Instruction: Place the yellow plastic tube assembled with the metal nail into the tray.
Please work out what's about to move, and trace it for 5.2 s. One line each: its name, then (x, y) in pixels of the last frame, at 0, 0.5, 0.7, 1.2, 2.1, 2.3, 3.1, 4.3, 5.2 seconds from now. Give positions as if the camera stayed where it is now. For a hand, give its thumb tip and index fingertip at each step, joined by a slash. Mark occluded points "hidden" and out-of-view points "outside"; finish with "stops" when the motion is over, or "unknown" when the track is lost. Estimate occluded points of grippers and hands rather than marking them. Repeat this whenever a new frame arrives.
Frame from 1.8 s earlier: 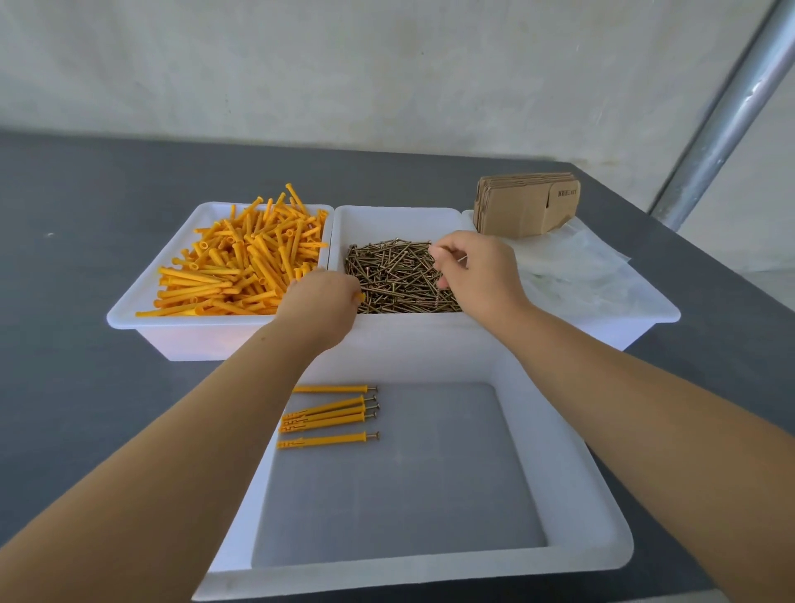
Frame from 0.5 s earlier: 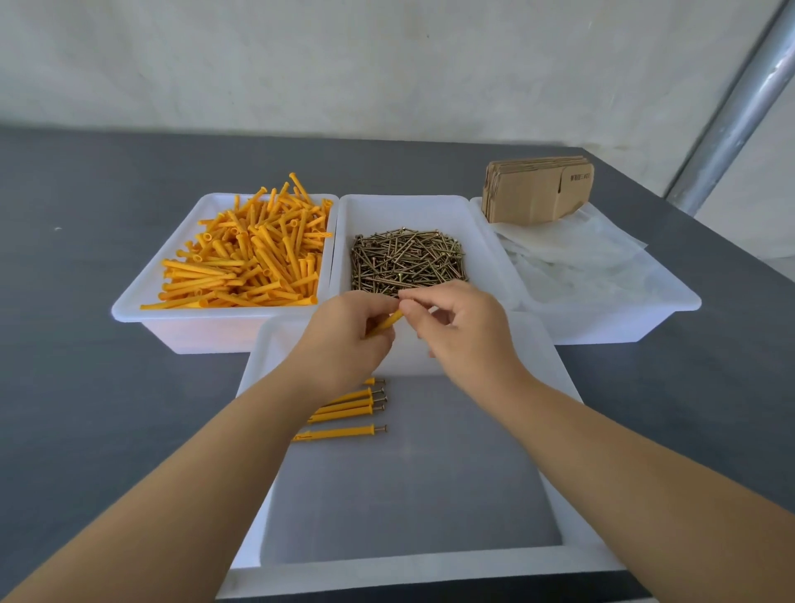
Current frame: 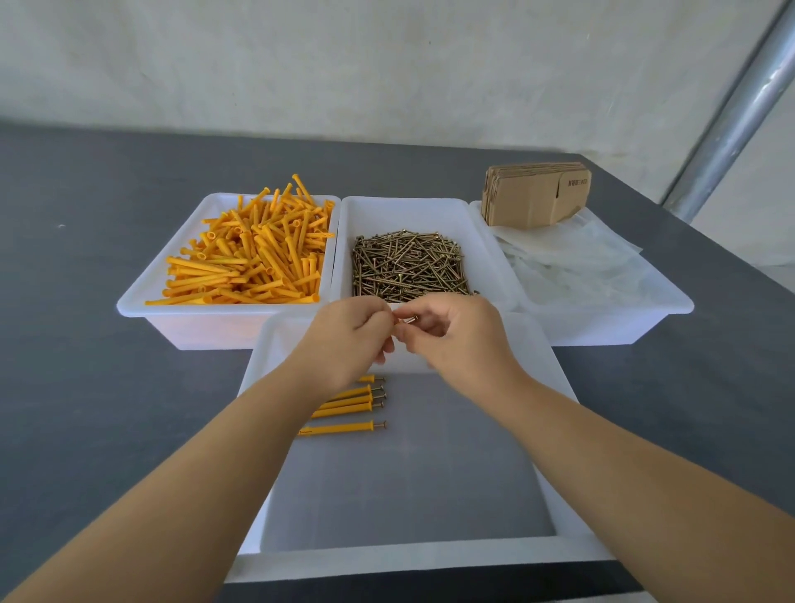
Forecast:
yellow plastic tube: (395, 320) (327, 439) (318, 432) (328, 439) (328, 439) (328, 439) (328, 439) hidden hidden
metal nail: (411, 320) (398, 367) (393, 386) (380, 435) (380, 435) (380, 435) (380, 435) hidden hidden
yellow plastic tube: hidden hidden hidden hidden (364, 249) (371, 265) (396, 326) (330, 439) (329, 435)
metal nail: hidden hidden hidden hidden hidden hidden (424, 299) (379, 432) (377, 430)
left hand: (378, 317)/(395, 334) (346, 284)/(361, 280) (324, 269)/(338, 257) (289, 286)/(307, 280) (356, 260)/(377, 232) (387, 312)/(408, 314) (390, 319)/(397, 328) (355, 310)/(366, 312) (329, 285)/(341, 276)
right hand: (395, 329)/(389, 313) (368, 424)/(368, 421) (347, 416)/(359, 411) (437, 300)/(434, 289) (438, 293)/(440, 293) (433, 299)/(428, 294) (439, 281)/(440, 265) (373, 424)/(374, 419) (427, 259)/(425, 263)

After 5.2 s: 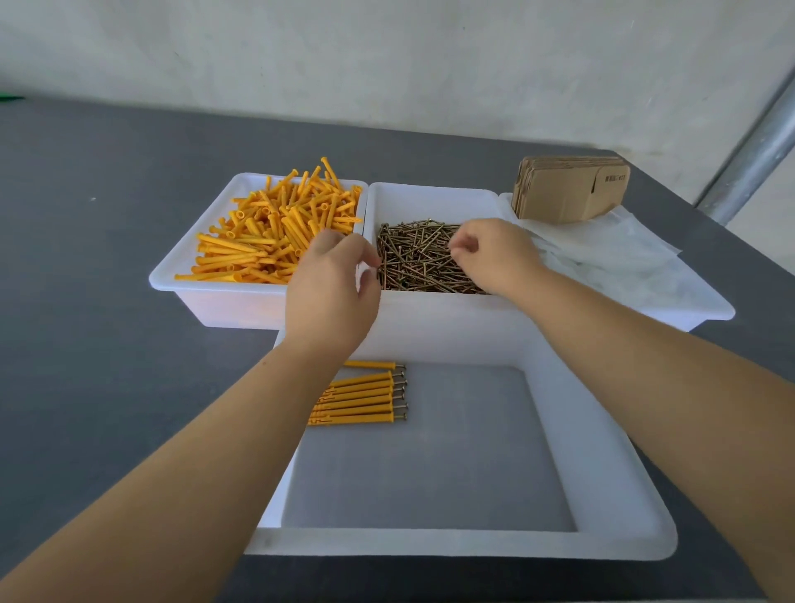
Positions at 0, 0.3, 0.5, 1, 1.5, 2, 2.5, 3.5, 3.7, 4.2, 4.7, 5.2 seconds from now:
yellow plastic tube: hidden hidden hidden hidden (328, 247) (437, 296) (426, 324) (393, 371) (381, 369) (358, 372) stops
metal nail: hidden hidden hidden (469, 237) (490, 280) (462, 321) (467, 292) (432, 357) (440, 342) (420, 358) (400, 374) (400, 374)
left hand: (361, 269)/(373, 260) (348, 282)/(349, 293) (339, 284)/(352, 287) (339, 273)/(339, 262) (334, 231)/(333, 211) (434, 305)/(427, 282) (429, 303)/(440, 312) (408, 324)/(417, 316) (394, 275)/(398, 271) (368, 272)/(378, 261) (340, 276)/(345, 270) (351, 238)/(351, 236)
right hand: (458, 248)/(455, 252) (455, 291)/(454, 282) (460, 287)/(466, 285) (471, 218)/(470, 218) (498, 261)/(500, 260) (463, 301)/(453, 277) (481, 276)/(490, 260) (424, 353)/(421, 347) (416, 351)/(418, 349) (380, 354)/(384, 358) (454, 282)/(457, 272) (463, 281)/(462, 283)

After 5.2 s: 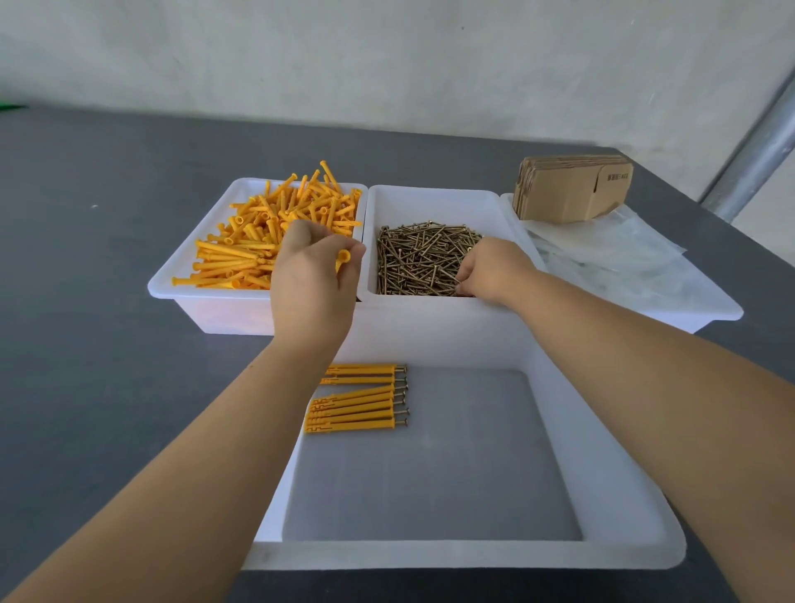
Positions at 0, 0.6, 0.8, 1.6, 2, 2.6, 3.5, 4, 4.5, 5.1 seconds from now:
yellow plastic tube: (342, 259) (427, 282) (434, 298) (428, 312) (393, 365) (360, 371) hidden hidden hidden hidden
metal nail: hidden (480, 262) (480, 277) (452, 299) (446, 354) hidden hidden hidden hidden hidden
yellow plastic tube: hidden hidden hidden hidden hidden hidden hidden hidden (324, 234) (421, 300)
metal nail: hidden hidden hidden hidden hidden hidden hidden (478, 236) (461, 245) (465, 273)
left hand: (350, 244)/(350, 241) (430, 280)/(431, 295) (435, 299)/(442, 310) (417, 313)/(450, 313) (387, 280)/(394, 277) (365, 272)/(362, 247) (345, 282)/(354, 265) (327, 274)/(332, 252) (334, 223)/(330, 221) (420, 302)/(427, 281)
right hand: (465, 284)/(464, 286) (481, 258)/(478, 218) (482, 272)/(495, 235) (441, 304)/(433, 290) (440, 354)/(433, 352) (381, 372)/(384, 361) (472, 271)/(474, 276) (497, 250)/(484, 252) (464, 263)/(459, 263) (458, 277)/(468, 234)

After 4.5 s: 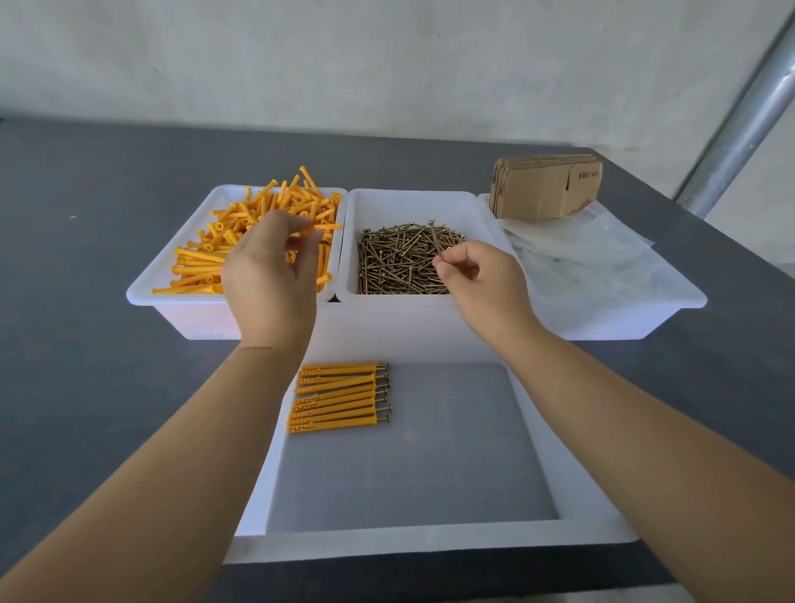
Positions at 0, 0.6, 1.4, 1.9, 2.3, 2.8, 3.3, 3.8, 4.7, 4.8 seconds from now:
yellow plastic tube: (298, 236) (396, 298) (383, 328) (336, 384) (338, 384) (338, 384) (338, 384) hidden hidden hidden
metal nail: (436, 244) (439, 271) (409, 323) (380, 372) hidden hidden hidden hidden hidden hidden
yellow plastic tube: hidden hidden hidden hidden hidden (317, 265) (350, 267) (384, 269) (400, 293) (401, 293)
metal nail: hidden hidden hidden hidden hidden hidden hidden (455, 244) (440, 260) (434, 262)
left hand: (308, 225)/(305, 225) (396, 300)/(403, 280) (372, 307)/(380, 284) (320, 271)/(329, 261) (322, 284)/(324, 266) (326, 247)/(324, 229) (340, 240)/(347, 225) (379, 268)/(389, 263) (404, 295)/(397, 314) (405, 296)/(398, 315)
right hand: (439, 261)/(435, 262) (432, 275)/(441, 233) (400, 324)/(392, 319) (381, 356)/(373, 358) (446, 274)/(440, 260) (446, 286)/(446, 281) (461, 282)/(458, 285) (428, 267)/(436, 250) (432, 268)/(456, 219) (421, 274)/(443, 227)

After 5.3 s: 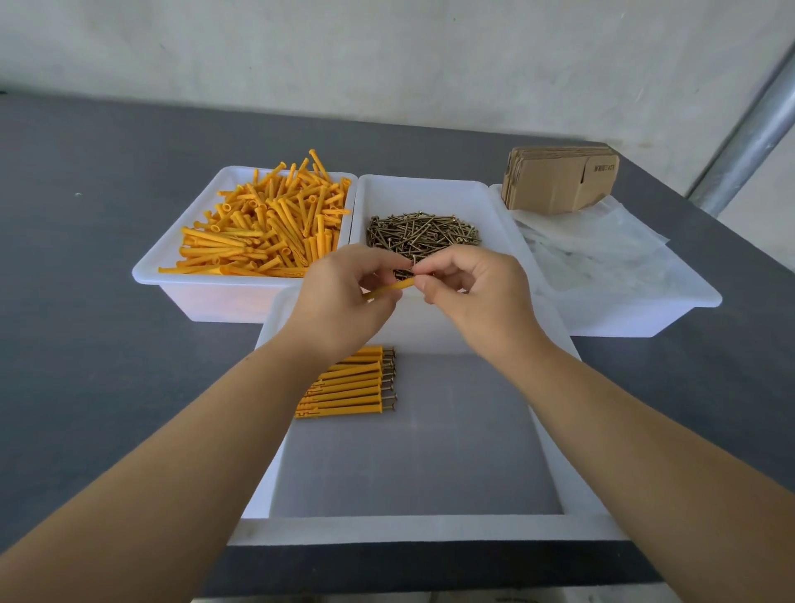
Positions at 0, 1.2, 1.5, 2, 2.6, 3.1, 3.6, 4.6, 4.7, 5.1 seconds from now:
yellow plastic tube: hidden hidden hidden hidden (406, 295) (405, 293) (371, 349) (351, 359) stops
metal nail: hidden hidden hidden (446, 239) (453, 268) (429, 284) (411, 324) hidden hidden hidden
left hand: (394, 288)/(410, 262) (360, 267)/(339, 260) (335, 257)/(331, 270) (329, 209)/(341, 206) (411, 298)/(411, 282) (398, 298)/(407, 272) (353, 257)/(358, 241) (344, 270)/(340, 261) (347, 268)/(341, 260) (346, 265)/(337, 268)
right hand: (417, 281)/(413, 273) (457, 273)/(457, 274) (462, 277)/(459, 278) (480, 258)/(471, 262) (437, 275)/(457, 236) (414, 280)/(401, 263) (405, 323)/(396, 320) (457, 262)/(451, 250) (466, 267)/(466, 250) (459, 273)/(461, 278)

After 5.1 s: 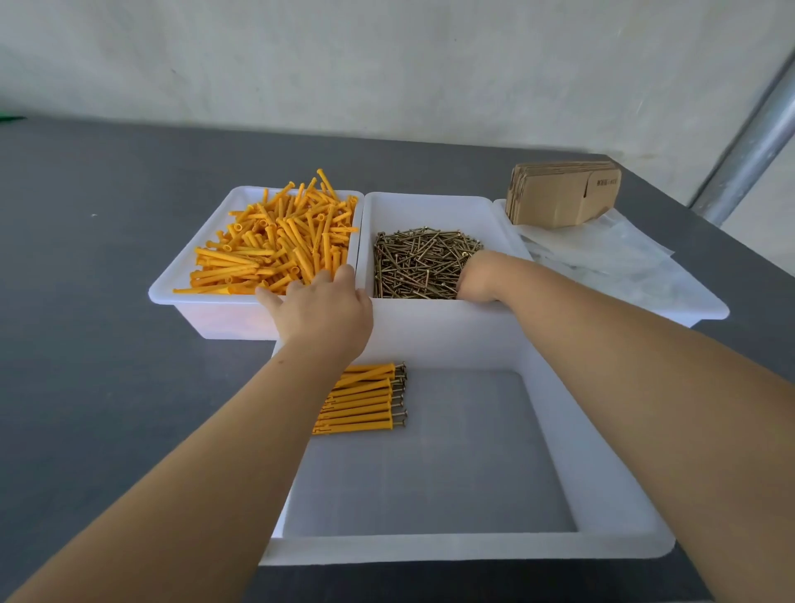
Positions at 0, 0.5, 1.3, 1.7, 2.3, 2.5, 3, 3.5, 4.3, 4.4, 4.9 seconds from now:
yellow plastic tube: hidden (360, 264) (408, 314) (434, 319) (413, 333) (382, 359) (363, 375) stops
metal nail: hidden hidden (457, 300) (457, 317) (443, 329) (426, 356) hidden hidden hidden hidden hidden
metal nail: hidden hidden hidden hidden hidden hidden hidden hidden (469, 238) (475, 236) (467, 318)
left hand: (357, 283)/(347, 285) (368, 268)/(367, 234) (424, 310)/(432, 306) (431, 321)/(434, 317) (401, 311)/(410, 309) (381, 275)/(385, 275) (360, 280)/(358, 264) (339, 279)/(351, 261) (335, 274)/(341, 296) (333, 270)/(335, 295) (385, 261)/(412, 239)
right hand: (467, 288)/(468, 292) (486, 267)/(483, 271) (451, 300)/(437, 294) (448, 319)/(431, 295) (426, 328)/(423, 325) (415, 352)/(415, 350) (383, 370)/(386, 361) (459, 297)/(457, 285) (465, 242)/(477, 272) (470, 238)/(473, 261) (462, 291)/(454, 277)

